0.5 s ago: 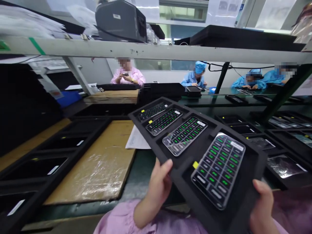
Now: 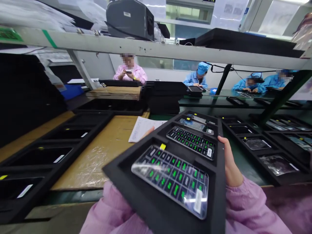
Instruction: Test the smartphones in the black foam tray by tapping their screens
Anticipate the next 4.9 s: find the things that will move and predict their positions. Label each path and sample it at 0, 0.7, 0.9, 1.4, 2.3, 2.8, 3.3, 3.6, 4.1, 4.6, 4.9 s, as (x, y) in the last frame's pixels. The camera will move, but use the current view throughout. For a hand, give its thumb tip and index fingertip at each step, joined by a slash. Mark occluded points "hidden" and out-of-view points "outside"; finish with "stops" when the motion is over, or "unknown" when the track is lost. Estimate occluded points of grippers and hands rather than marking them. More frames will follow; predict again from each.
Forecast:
black foam tray with lit phones: (183, 159) (185, 169) (184, 168) (184, 168) (184, 168) (182, 165) stops
smartphone with yellow tab: (171, 179) (150, 167) stops
smartphone with yellow tab: (191, 142) (179, 167) (176, 167) stops
smartphone with yellow tab: (196, 126) (202, 163) (198, 161) stops
smartphone with yellow tab: (201, 118) (224, 164) (220, 161) stops
right hand: (217, 135)/(207, 136) (218, 200)/(202, 186) (199, 129)/(193, 127) (199, 126)/(194, 127) (221, 132)/(218, 125) (235, 161)/(236, 154) (232, 163)/(236, 154) (229, 160)/(224, 154) (199, 160)/(195, 154) (186, 164)/(181, 157) (185, 164)/(180, 154)

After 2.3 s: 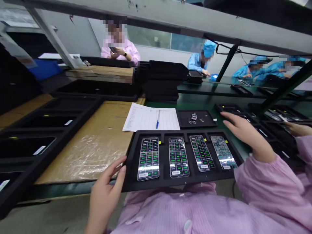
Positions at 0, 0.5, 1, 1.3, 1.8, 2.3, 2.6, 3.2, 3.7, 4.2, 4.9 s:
left hand: (125, 166)/(125, 159) (132, 159)/(126, 153) (138, 155)/(128, 148) (142, 153)/(134, 147) (144, 154)/(146, 146) (150, 159)/(152, 149) (145, 158)/(147, 146) (143, 156)/(144, 145) (143, 158)/(145, 146) (141, 168)/(143, 158) (136, 164)/(139, 153)
right hand: (223, 122)/(220, 114) (233, 150)/(234, 143) (230, 152)/(234, 143) (227, 149)/(222, 143) (199, 150)/(194, 143) (185, 154)/(180, 147) (185, 154)/(179, 144) (185, 161)/(176, 157) (199, 164)/(190, 159) (213, 149)/(207, 143) (206, 156)/(199, 152)

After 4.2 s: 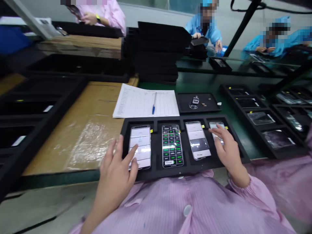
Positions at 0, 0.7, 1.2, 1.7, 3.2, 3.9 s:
left hand: (135, 158)/(138, 147) (129, 155)/(133, 142) (132, 151)/(137, 135) (133, 151)/(138, 135) (135, 150)/(141, 138) (128, 132)/(131, 127)
right hand: (216, 138)/(210, 131) (207, 145)/(200, 140) (226, 136)/(221, 129) (233, 143)/(226, 139) (187, 145)/(179, 140) (229, 125)/(225, 124)

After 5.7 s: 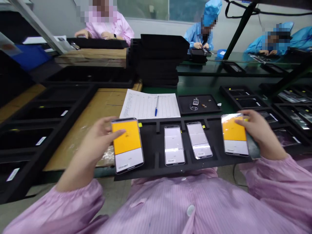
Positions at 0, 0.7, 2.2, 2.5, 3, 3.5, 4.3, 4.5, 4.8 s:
smartphone with yellow tab: (128, 144) (145, 149) stops
smartphone with yellow tab: (234, 135) (222, 140) stops
left hand: (129, 130)/(118, 119) (169, 127)/(168, 127) unknown
right hand: (235, 119)/(236, 115) (200, 121)/(197, 125) unknown

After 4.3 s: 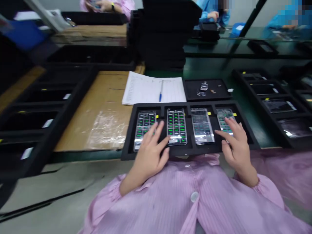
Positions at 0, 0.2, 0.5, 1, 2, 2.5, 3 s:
smartphone with yellow tab: (145, 130) (145, 130) (145, 130) (145, 130) (145, 130) (152, 130) hidden
small white plug: (231, 90) (231, 90) (231, 90) (231, 90) (214, 88) (228, 110) (189, 142)
left hand: (164, 148)/(169, 138) (137, 146)/(145, 130) (126, 150)/(132, 136) (132, 156)/(139, 145) (148, 127)/(132, 117) (144, 124)/(141, 117) (155, 108)/(149, 103)
right hand: (224, 141)/(216, 134) (238, 141)/(230, 138) (235, 147)/(227, 141) (238, 143)/(231, 133) (212, 89)/(213, 89) (231, 110)/(225, 108) (191, 143)/(189, 136)

